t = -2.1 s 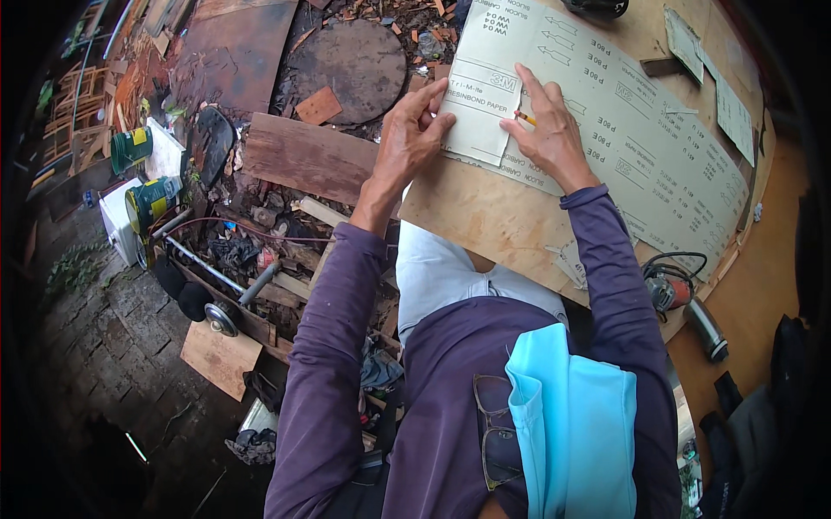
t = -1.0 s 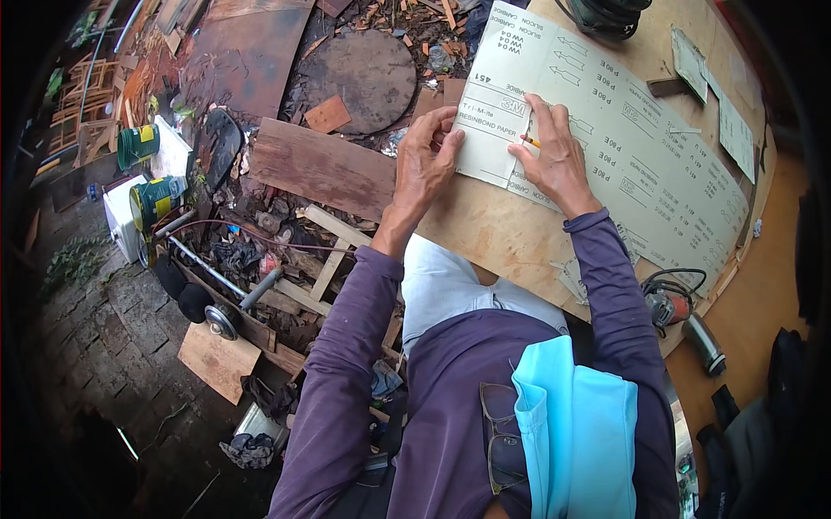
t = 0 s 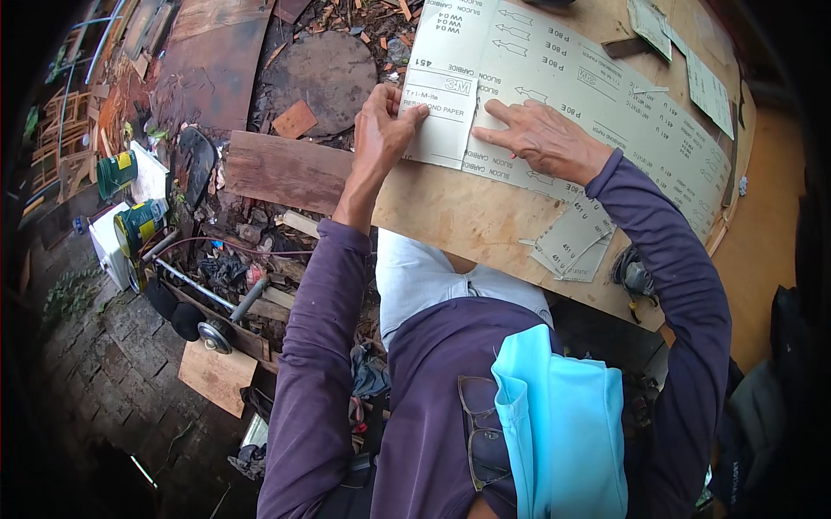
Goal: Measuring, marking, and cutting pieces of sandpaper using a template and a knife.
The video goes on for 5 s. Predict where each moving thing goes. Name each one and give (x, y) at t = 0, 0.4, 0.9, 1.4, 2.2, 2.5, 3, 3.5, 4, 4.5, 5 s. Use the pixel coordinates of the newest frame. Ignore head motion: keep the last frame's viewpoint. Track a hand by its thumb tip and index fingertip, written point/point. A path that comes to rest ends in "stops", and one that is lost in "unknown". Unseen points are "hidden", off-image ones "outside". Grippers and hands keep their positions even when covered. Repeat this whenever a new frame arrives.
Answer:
small rectangular sandpaper template: (436, 119) (437, 118) (436, 118) (410, 111) (549, 235) stops
large sandpaper sheet with printed back: (587, 99) (587, 99) (587, 99) (587, 99) (587, 99) (597, 105) (587, 117) (590, 120) (595, 122) (592, 123) (595, 128)
left hand: (422, 107)/(404, 107) (424, 107)/(404, 107) (414, 102)/(391, 93) (434, 163)/(390, 120) (447, 163)/(434, 135) (425, 81)/(406, 75) (429, 103)/(440, 99) (463, 101)/(465, 101) (438, 97)/(454, 99) (478, 109)/(469, 95) (458, 111)/(459, 121)
right hand: (512, 142)/(485, 129) (513, 134)/(480, 126) (511, 133)/(467, 127) (506, 132)/(468, 128) (504, 133)/(469, 129) (503, 133)/(471, 130) (502, 135)/(465, 127) (503, 141)/(468, 131) (501, 138)/(464, 132) (511, 143)/(466, 128) (507, 140)/(463, 126)

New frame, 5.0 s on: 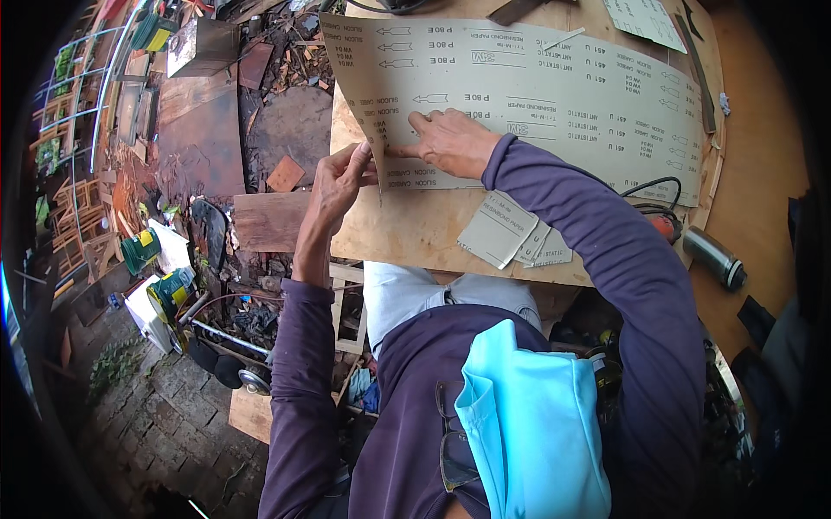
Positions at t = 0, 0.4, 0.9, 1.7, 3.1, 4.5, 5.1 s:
small rectangular sandpaper template: (499, 230) (499, 230) (499, 230) (499, 230) (499, 230) (505, 222) (412, 75)
large sandpaper sheet with printed back: (517, 104) (537, 106) (551, 105) (549, 102) stops
left hand: (367, 142)/(382, 147) (410, 143)/(387, 152) (398, 112)/(381, 81) (425, 97)/(424, 57) (421, 188)/(405, 125) (484, 238)/(474, 208) (383, 68)/(379, 78)
right hand: (433, 149)/(389, 149) (437, 59)/(433, 68) (432, 67)/(443, 76) (443, 104)/(442, 51) (442, 146)/(438, 67) (439, 149)/(436, 68) (447, 158)/(451, 111)

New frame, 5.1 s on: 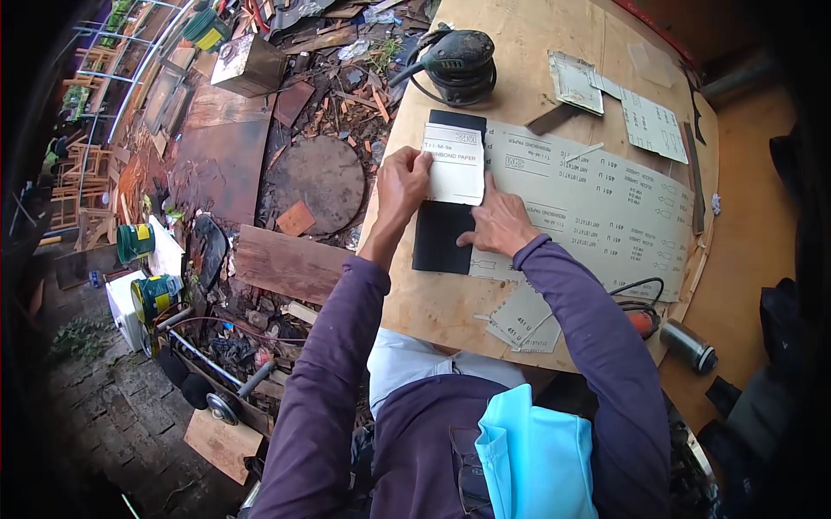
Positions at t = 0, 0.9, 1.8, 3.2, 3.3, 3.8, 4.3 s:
small rectangular sandpaper template: (453, 165) (458, 158) (459, 158) (548, 164) stops
left hand: (428, 151)/(422, 158) (436, 150)/(426, 139) (441, 149)/(420, 139) (464, 161)/(464, 124) (463, 168)/(460, 130) (465, 213)/(466, 173) (461, 213)/(464, 173)
right hand: (466, 244)/(477, 202) (464, 242)/(483, 214) (459, 242)/(479, 223) (468, 242)/(475, 168) stops

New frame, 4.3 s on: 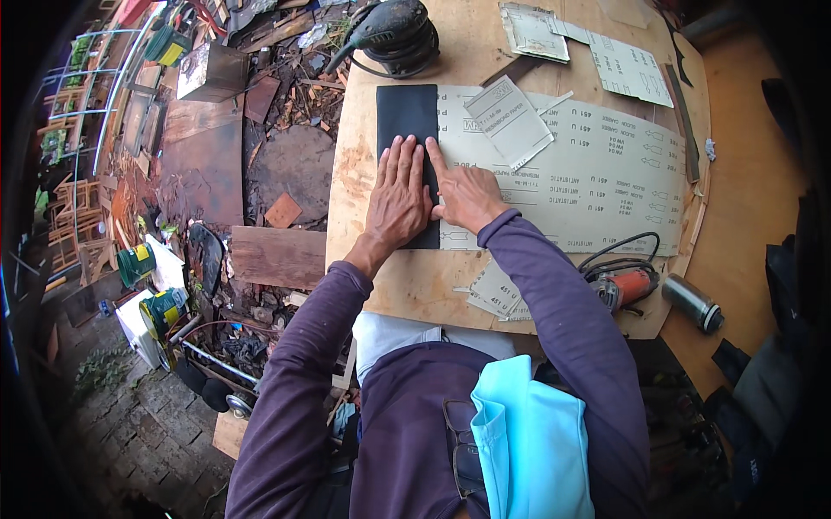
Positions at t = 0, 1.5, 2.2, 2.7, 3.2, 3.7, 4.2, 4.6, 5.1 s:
knife with dark wooden handle: (517, 69) (517, 69) (517, 69) (517, 69) (517, 69) (517, 69) (517, 69) (517, 69) (558, 56)
left hand: (425, 187)/(420, 146) (391, 141)/(381, 101) (395, 97)/(355, 92) (389, 128)/(351, 130) (391, 177)/(330, 151) (392, 226)/(324, 190) (389, 200)/(321, 164) (455, 123)/(437, 95) (516, 66)/(508, 52)

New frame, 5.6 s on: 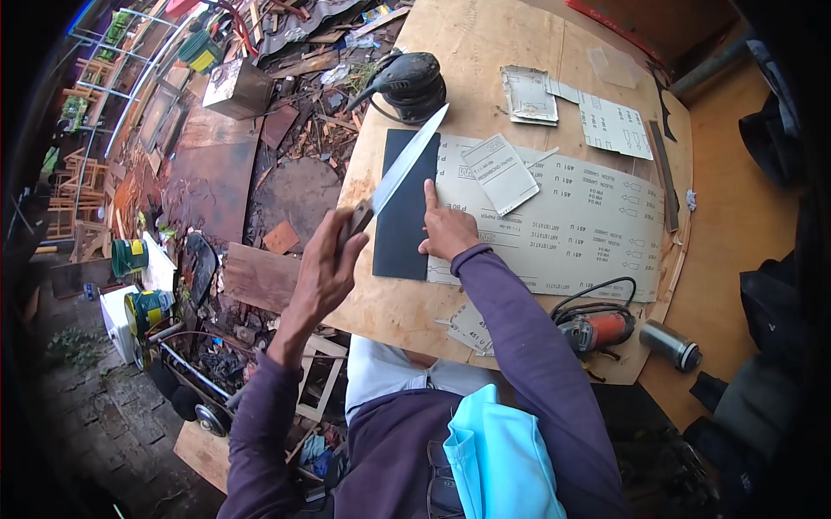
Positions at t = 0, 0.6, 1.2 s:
knife with dark wooden handle: (396, 173) (405, 320) (380, 285)
left hand: (363, 238)/(359, 222) (393, 354)/(383, 339) (371, 320)/(361, 308)

